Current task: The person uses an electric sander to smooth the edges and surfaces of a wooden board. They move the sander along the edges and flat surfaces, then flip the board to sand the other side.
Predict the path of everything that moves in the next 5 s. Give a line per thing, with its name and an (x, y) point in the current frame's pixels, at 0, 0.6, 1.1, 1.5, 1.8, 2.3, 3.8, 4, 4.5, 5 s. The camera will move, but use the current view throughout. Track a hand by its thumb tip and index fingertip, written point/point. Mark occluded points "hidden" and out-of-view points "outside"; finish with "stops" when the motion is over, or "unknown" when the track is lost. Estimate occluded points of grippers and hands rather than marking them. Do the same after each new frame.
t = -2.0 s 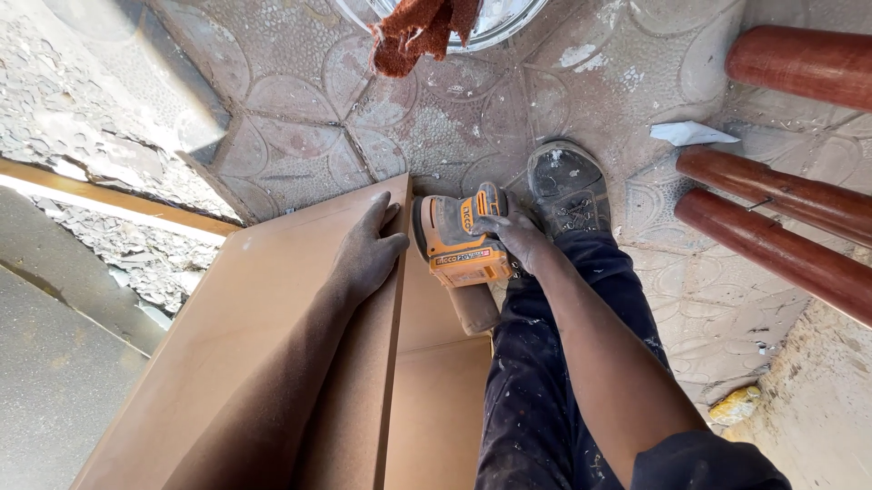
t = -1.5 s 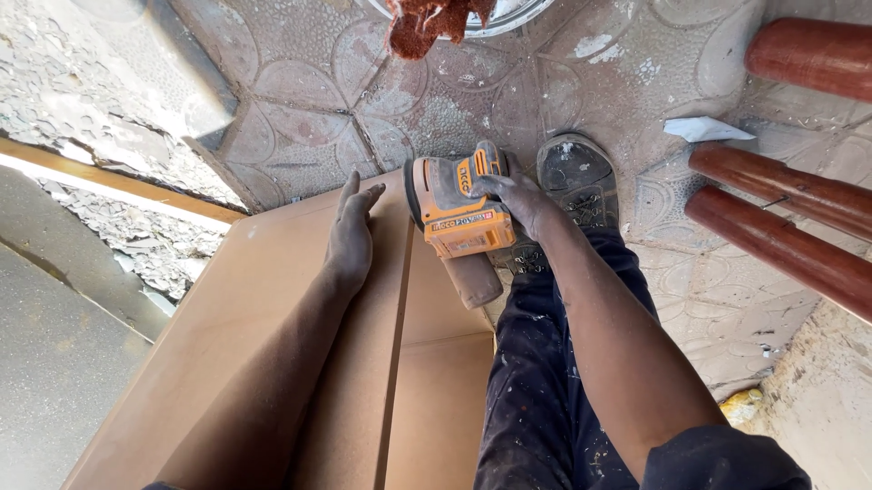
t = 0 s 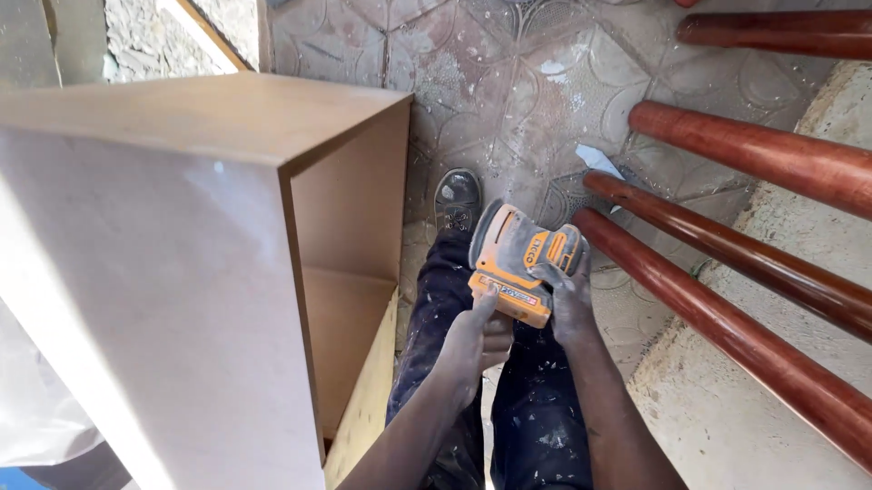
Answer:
orange and grey electric sander: (520, 261) (454, 299) (418, 282) (421, 270) (406, 274) (396, 228) (413, 189) (409, 225) (411, 295) (410, 289)
left hand: (494, 290)/(493, 319) (457, 302)/(451, 316) (422, 291)/(414, 289) (381, 280)/(384, 280) (346, 281)/(347, 277) (348, 278)/(346, 277) (341, 252)/(341, 250) (364, 257)/(364, 264) (411, 325)/(392, 331) (409, 333)/(394, 338)
right hand: (537, 266)/(571, 232) (458, 313)/(484, 289) (428, 286)/(445, 271) (420, 271)/(460, 265) (393, 269)/(437, 274) (381, 227)/(437, 234) (415, 184)/(460, 186) (410, 221)/(449, 221) (412, 287)/(443, 290) (419, 281)/(429, 285)

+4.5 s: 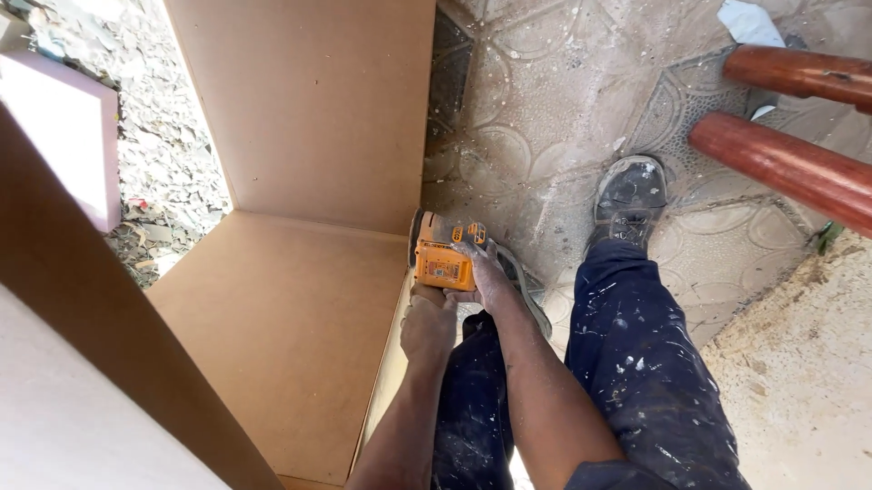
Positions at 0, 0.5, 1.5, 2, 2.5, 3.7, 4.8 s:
orange and grey electric sander: (447, 253) (448, 245) (409, 156) (405, 199) (406, 143) (415, 194) (429, 190)
left hand: (453, 297)/(423, 304) (456, 310)/(428, 316) (460, 316)/(453, 315) (454, 314)/(451, 319) (456, 312)/(452, 312) (458, 313)/(448, 305) (444, 268)/(408, 251)
right hand: (451, 241)/(487, 243) (461, 233)/(471, 238) (425, 205)/(409, 138) (447, 233)/(403, 219) (443, 195)/(412, 161) (468, 236)/(433, 223) (473, 220)/(458, 211)

